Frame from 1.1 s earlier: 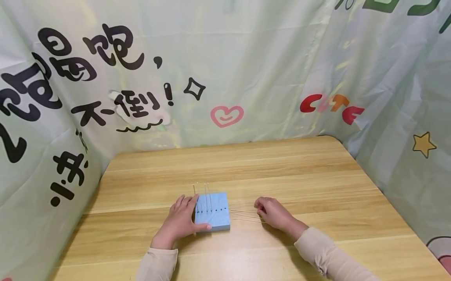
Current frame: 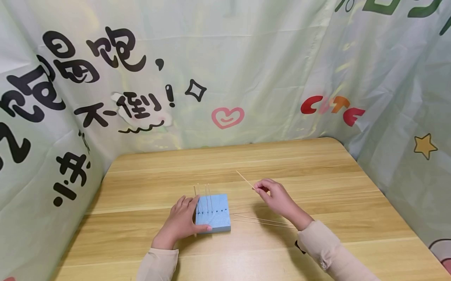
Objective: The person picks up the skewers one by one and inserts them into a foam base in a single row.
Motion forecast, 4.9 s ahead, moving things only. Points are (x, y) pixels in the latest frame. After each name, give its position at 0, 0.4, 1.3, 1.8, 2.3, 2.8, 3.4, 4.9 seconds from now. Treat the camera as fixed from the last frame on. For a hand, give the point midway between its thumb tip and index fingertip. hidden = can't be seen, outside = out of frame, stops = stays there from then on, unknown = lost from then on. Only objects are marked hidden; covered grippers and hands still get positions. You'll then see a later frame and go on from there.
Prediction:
thin bamboo skewer: (252, 187) (242, 183) (218, 192) (216, 195) stops
right hand: (258, 191) (244, 187) (222, 190) (219, 197) (218, 202) (231, 197) (259, 201) (267, 220)

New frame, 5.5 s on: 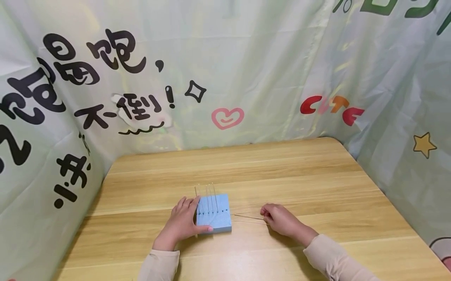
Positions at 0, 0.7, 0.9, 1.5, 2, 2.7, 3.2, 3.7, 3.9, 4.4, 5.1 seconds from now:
thin bamboo skewer: (264, 219) (253, 189) (245, 183) (225, 186) (222, 191) (221, 197) stops
right hand: (267, 217) (259, 195) (250, 190) (227, 189) (225, 192) (226, 203) (251, 202) (266, 214) (267, 220) stops

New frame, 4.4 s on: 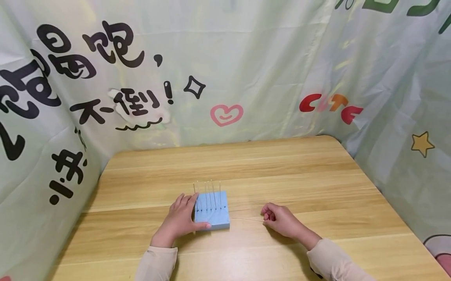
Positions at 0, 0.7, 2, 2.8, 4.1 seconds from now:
thin bamboo skewer: (264, 221) (263, 223) (244, 183) (229, 191) hidden
right hand: (267, 220) (265, 219) (247, 186) (233, 192) unknown

